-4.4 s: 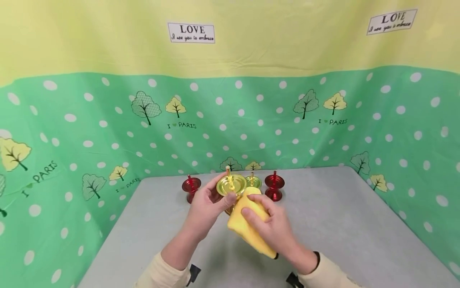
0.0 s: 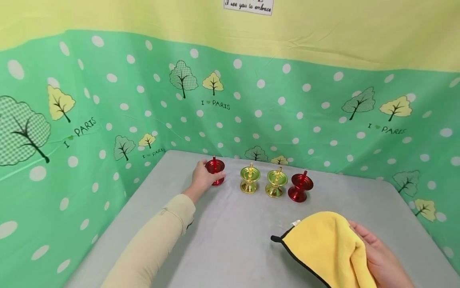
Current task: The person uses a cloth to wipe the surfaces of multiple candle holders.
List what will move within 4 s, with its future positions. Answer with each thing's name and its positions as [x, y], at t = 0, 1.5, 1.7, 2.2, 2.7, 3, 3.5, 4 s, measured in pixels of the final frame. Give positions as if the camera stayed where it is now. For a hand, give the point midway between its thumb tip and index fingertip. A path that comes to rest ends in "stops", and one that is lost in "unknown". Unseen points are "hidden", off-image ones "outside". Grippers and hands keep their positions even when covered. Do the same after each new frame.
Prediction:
red candle holder: hidden [232, 176] [238, 182] [242, 188] [255, 202] [254, 205] [256, 202] [254, 201]
yellow cloth: hidden hidden [323, 241] [299, 214] [270, 202] [271, 196] [276, 193] [270, 223]

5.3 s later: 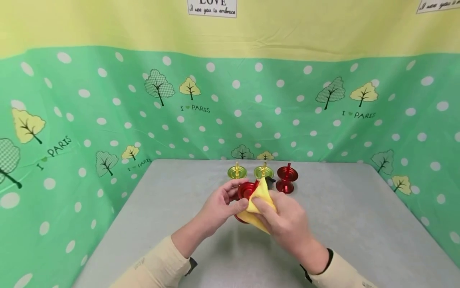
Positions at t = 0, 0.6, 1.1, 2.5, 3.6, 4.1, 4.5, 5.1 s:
red candle holder: [246, 194] [243, 200] [244, 208] [249, 224] [247, 196] [248, 205] [244, 194] [248, 207]
yellow cloth: [259, 206] [257, 215] [265, 211] [271, 211] [269, 204] [273, 209] [267, 212] [269, 207]
left hand: [247, 191] [245, 194] [245, 194] [253, 216] [248, 193] [251, 198] [247, 194] [249, 199]
right hand: [250, 208] [250, 216] [258, 213] [259, 213] [259, 208] [260, 209] [252, 209] [260, 212]

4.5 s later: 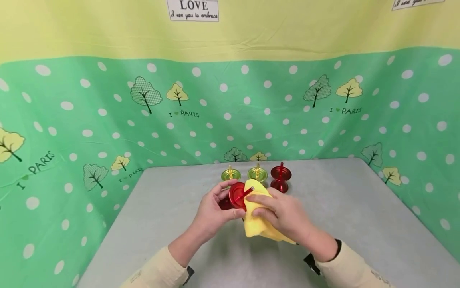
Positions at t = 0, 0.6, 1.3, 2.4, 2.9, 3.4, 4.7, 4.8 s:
red candle holder: [236, 197] [241, 210] [238, 208] [239, 207] [241, 200] [239, 200] [241, 197] [243, 194]
yellow cloth: [259, 214] [262, 208] [265, 229] [272, 219] [260, 225] hidden [258, 229] [256, 226]
right hand: [245, 211] [252, 214] [248, 206] [262, 197] [251, 204] unknown

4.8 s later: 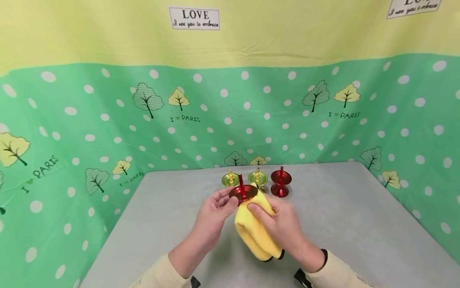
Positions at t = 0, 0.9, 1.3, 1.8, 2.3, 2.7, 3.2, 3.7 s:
red candle holder: [243, 197] [240, 200] [238, 199] [240, 197] [237, 200] [233, 199] [238, 208] [236, 207]
yellow cloth: [256, 229] [256, 232] [254, 232] [255, 232] [258, 233] [249, 232] [264, 236] [251, 235]
left hand: [237, 193] [239, 199] [241, 196] [238, 195] [236, 195] [237, 196] [238, 203] [241, 205]

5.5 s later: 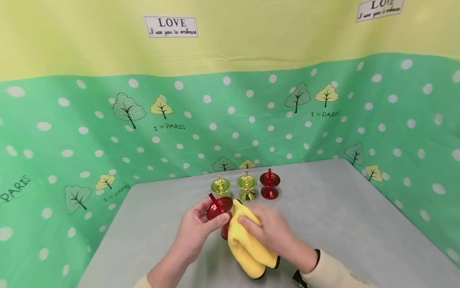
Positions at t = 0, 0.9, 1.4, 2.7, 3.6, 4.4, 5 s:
yellow cloth: [249, 242] [232, 238] [231, 234] [248, 237] [240, 238] [247, 244] [241, 237]
right hand: [235, 223] [226, 234] [226, 226] [233, 224] [228, 223] [231, 219] [229, 225]

